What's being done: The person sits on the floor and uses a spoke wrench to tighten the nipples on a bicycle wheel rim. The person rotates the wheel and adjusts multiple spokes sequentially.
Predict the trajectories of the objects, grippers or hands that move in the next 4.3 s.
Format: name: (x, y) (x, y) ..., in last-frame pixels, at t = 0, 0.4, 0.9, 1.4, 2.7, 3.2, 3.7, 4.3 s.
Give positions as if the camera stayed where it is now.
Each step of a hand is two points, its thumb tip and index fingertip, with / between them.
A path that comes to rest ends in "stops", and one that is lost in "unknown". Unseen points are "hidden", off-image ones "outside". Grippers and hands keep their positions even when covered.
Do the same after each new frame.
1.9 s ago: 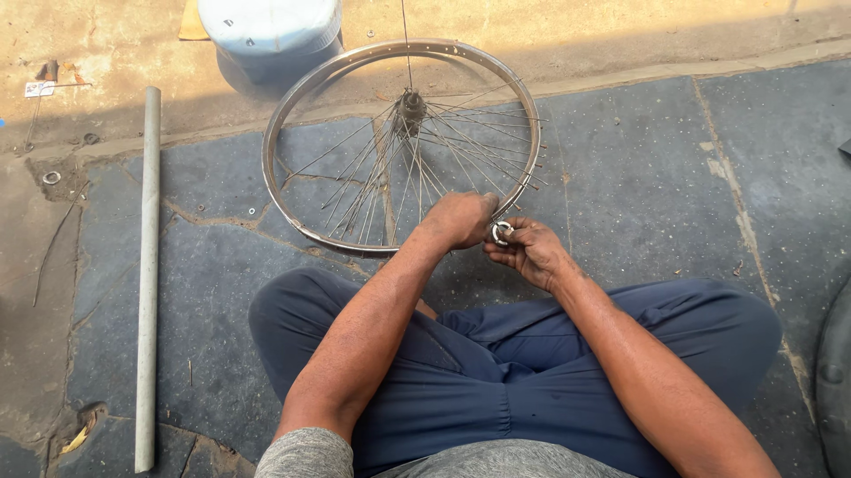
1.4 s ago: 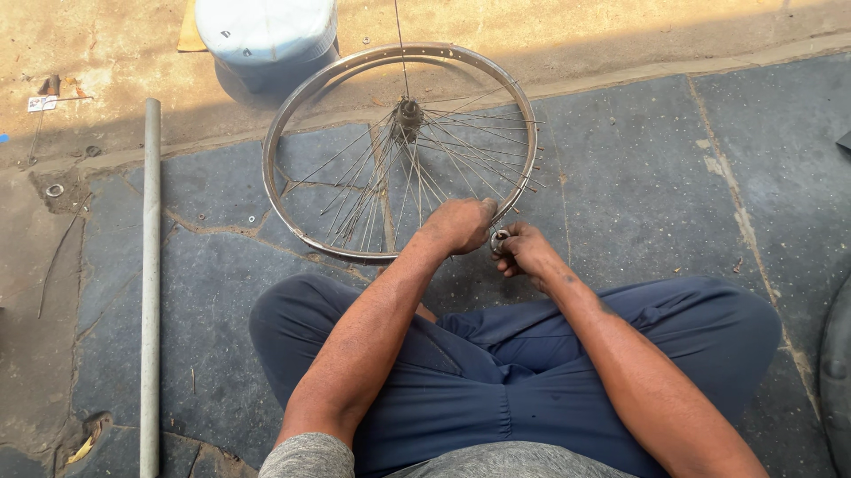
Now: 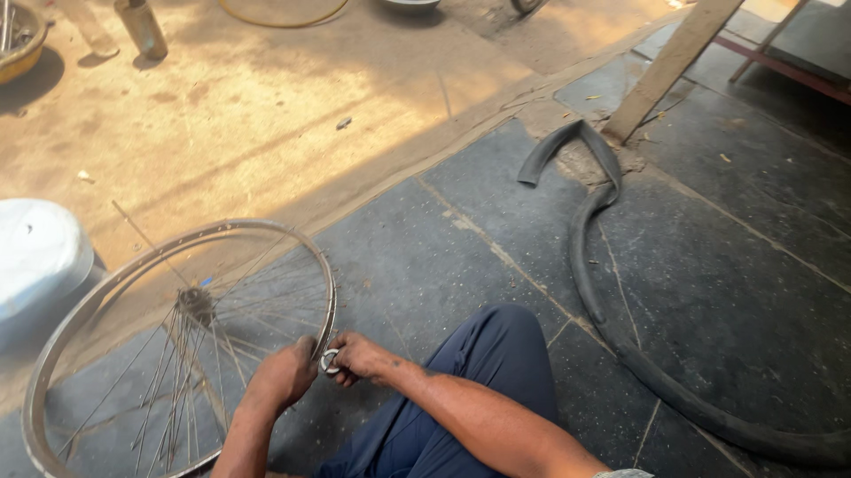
metal spoked bicycle wheel: (183, 348) (192, 335) (198, 320) (194, 320) (192, 323) (194, 322) (186, 346) (183, 346)
round silver spoke wrench: (330, 360) (333, 363) (336, 367) (348, 371) (334, 369) (334, 372) (332, 366) (330, 361)
left hand: (314, 359)/(308, 352) (313, 367)/(317, 342) (323, 378)/(335, 350) (320, 379)/(328, 362) (323, 382)/(333, 349) (326, 378)/(327, 357) (317, 378)/(328, 353) (315, 372)/(325, 351)
right hand: (332, 362)/(327, 361) (337, 362)/(335, 351) (338, 368)/(341, 354) (353, 371)/(354, 362) (342, 373)/(342, 356) (335, 348)/(331, 397) (329, 375)/(334, 367) (329, 365)/(339, 367)

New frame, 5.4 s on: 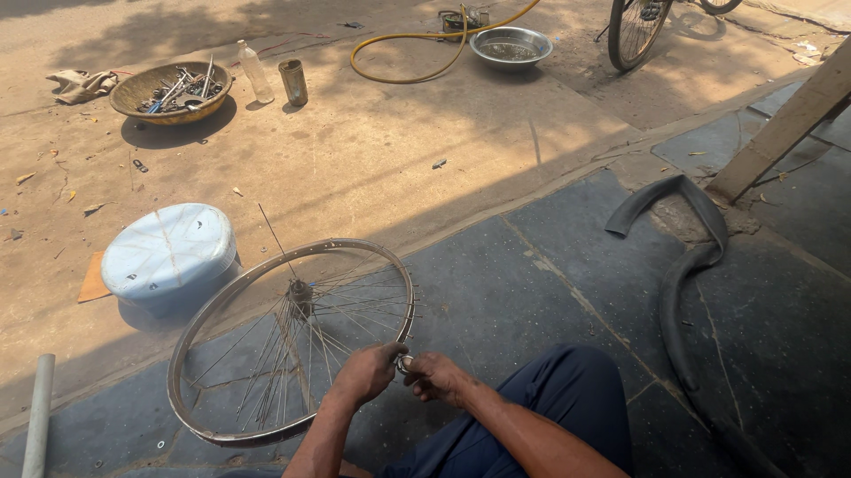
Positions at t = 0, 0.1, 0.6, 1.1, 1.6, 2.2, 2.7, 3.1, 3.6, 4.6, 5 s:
left hand: (394, 362)/(402, 350) (395, 365)/(403, 350) (395, 361)/(400, 351) (390, 358)/(398, 347) (392, 358)/(396, 349) (386, 358)/(396, 344) (384, 363)/(396, 343) (381, 362)/(395, 326) stops
right hand: (407, 359)/(406, 371) (404, 363)/(410, 363) (398, 360)/(407, 364) (410, 344)/(409, 365) (410, 344)/(402, 372) (401, 349)/(404, 364) (399, 357)/(402, 360) (404, 356)/(399, 352) (405, 345)/(396, 364) (399, 357)/(398, 368) (398, 362)/(405, 365)

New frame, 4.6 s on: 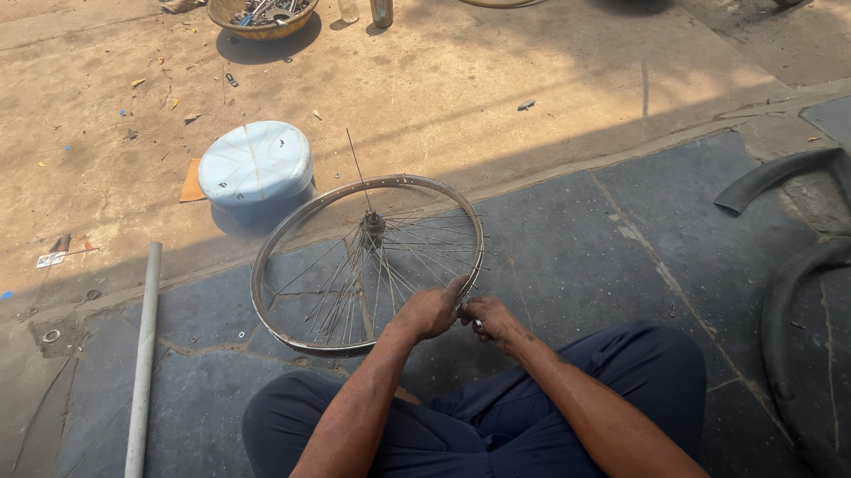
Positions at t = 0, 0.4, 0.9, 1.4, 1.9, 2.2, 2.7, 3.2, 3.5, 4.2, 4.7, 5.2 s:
round silver spoke wrench: (477, 324) (473, 306) (476, 313) (479, 320) (482, 327) (482, 328) (485, 329) (481, 329) (483, 331) (483, 331) (482, 331) (494, 330)
left hand: (451, 310)/(463, 274) (446, 310)/(463, 274) (450, 314)/(464, 274) (453, 313)/(464, 276) (451, 312)/(464, 275) (446, 312)/(465, 274) (449, 313)/(467, 273) (447, 313)/(467, 274) (450, 312)/(468, 274) (450, 311)/(468, 277) (453, 316)/(463, 307) (444, 334)/(442, 325)
right hand: (464, 307)/(460, 317) (461, 311)/(468, 315) (461, 315)/(468, 319) (461, 313)/(468, 318) (466, 308)/(464, 317) (465, 309)/(469, 316) (468, 310)/(467, 317) (465, 310)/(470, 319) (467, 311)/(468, 319) (469, 325)/(480, 323) (484, 318)/(492, 316) (477, 307)/(488, 315)

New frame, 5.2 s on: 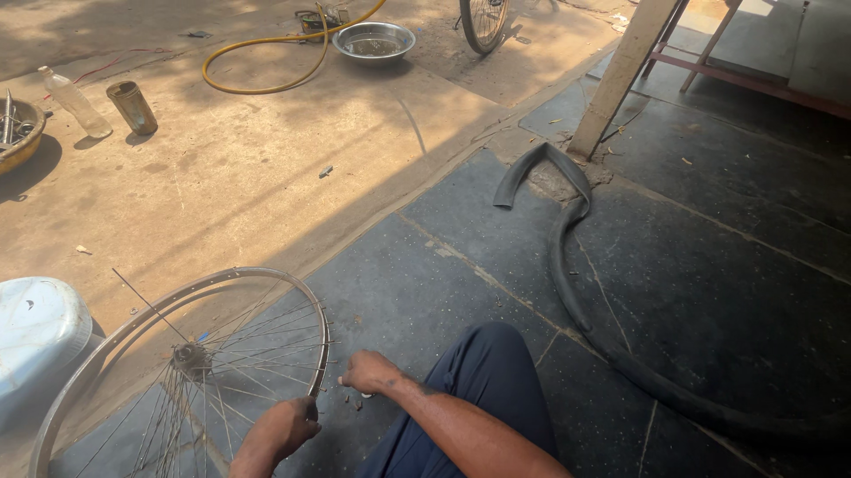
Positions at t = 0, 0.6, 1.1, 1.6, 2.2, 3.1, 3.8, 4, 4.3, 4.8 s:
metal spoked bicycle wheel: (183, 389) (179, 380) (185, 396) (198, 384) stops
round silver spoke wrench: (366, 393) (340, 380) (349, 374) (346, 374) (337, 368) stops
left hand: (314, 427)/(310, 417) (317, 419)/(313, 401) (302, 419)/(304, 376) (299, 397)/(305, 387) (300, 397)/(303, 387) (303, 396)/(307, 387) (311, 404)/(327, 358) stops
right hand: (340, 379)/(355, 381) (338, 378)/(332, 374) (344, 372)/(341, 367) (348, 368)/(343, 359) (338, 366)/(333, 360) (349, 369)/(346, 365) (346, 371)/(342, 361) (341, 370)/(342, 366) (342, 363)/(344, 381) (341, 352)/(337, 384)

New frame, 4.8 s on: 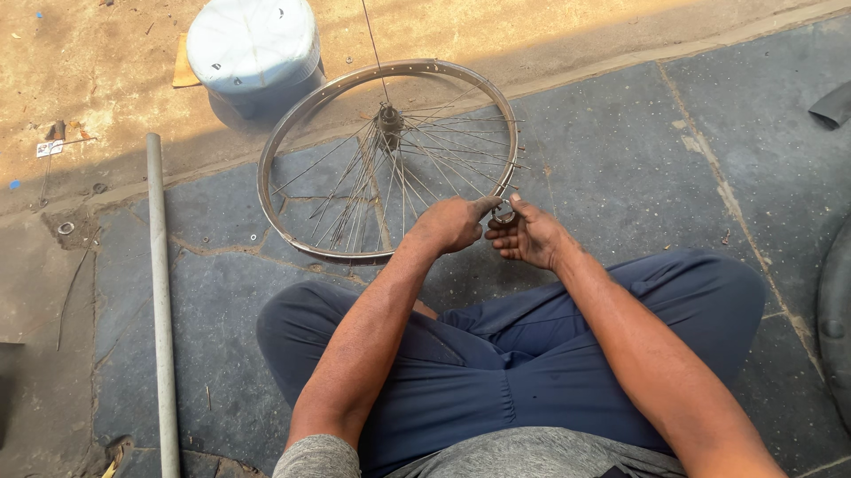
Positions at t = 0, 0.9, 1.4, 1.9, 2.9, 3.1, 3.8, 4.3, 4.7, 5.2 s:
left hand: (469, 228)/(495, 197) (467, 231)/(487, 181) (466, 232)/(485, 180) (465, 231)/(485, 181) (467, 230)/(488, 181) (466, 230)/(487, 182) (465, 229)/(485, 185) (465, 229)/(479, 196) stops
right hand: (513, 198)/(493, 225) (491, 221)/(501, 212) (506, 204)/(503, 198) (507, 200)/(503, 199) (509, 213)/(505, 202) (508, 209)/(501, 197) (505, 200)/(502, 222) (499, 218)/(493, 213) (508, 210)/(500, 201) (497, 215)/(496, 204)

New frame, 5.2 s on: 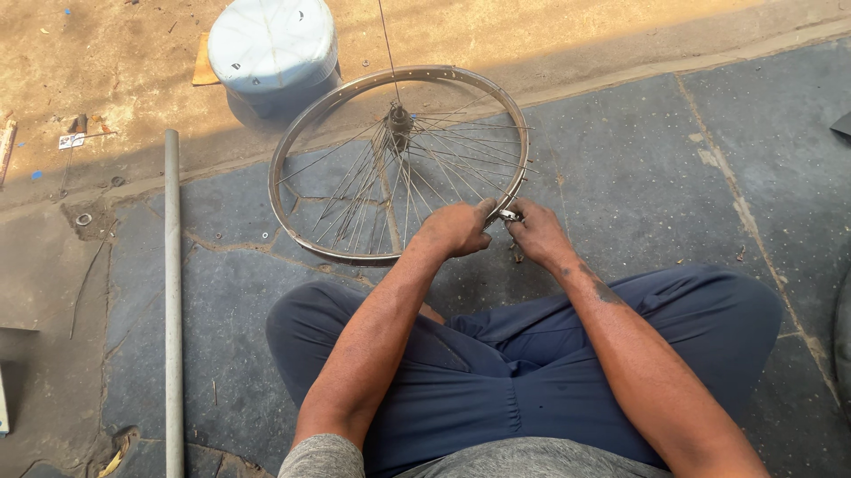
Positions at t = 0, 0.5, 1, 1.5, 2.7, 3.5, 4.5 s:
metal spoked bicycle wheel: (398, 163) (395, 164) (393, 164) (391, 168) (386, 176) (391, 179) (382, 175)
round silver spoke wrench: (509, 215) (505, 218) (498, 218) (505, 214) (521, 214) hidden (511, 249)
left hand: (477, 238)/(489, 204) (479, 239)/(487, 202) (482, 237)/(482, 207) (479, 240)/(479, 210) (484, 245)/(480, 219) (485, 241)/(486, 220) (478, 248)/(478, 215)
right hand: (507, 222)/(506, 211) (495, 223)/(501, 224) (503, 207)/(495, 233) (503, 217)/(499, 209) (517, 215)/(515, 204) (494, 224)/(502, 226) (503, 218)/(500, 233)

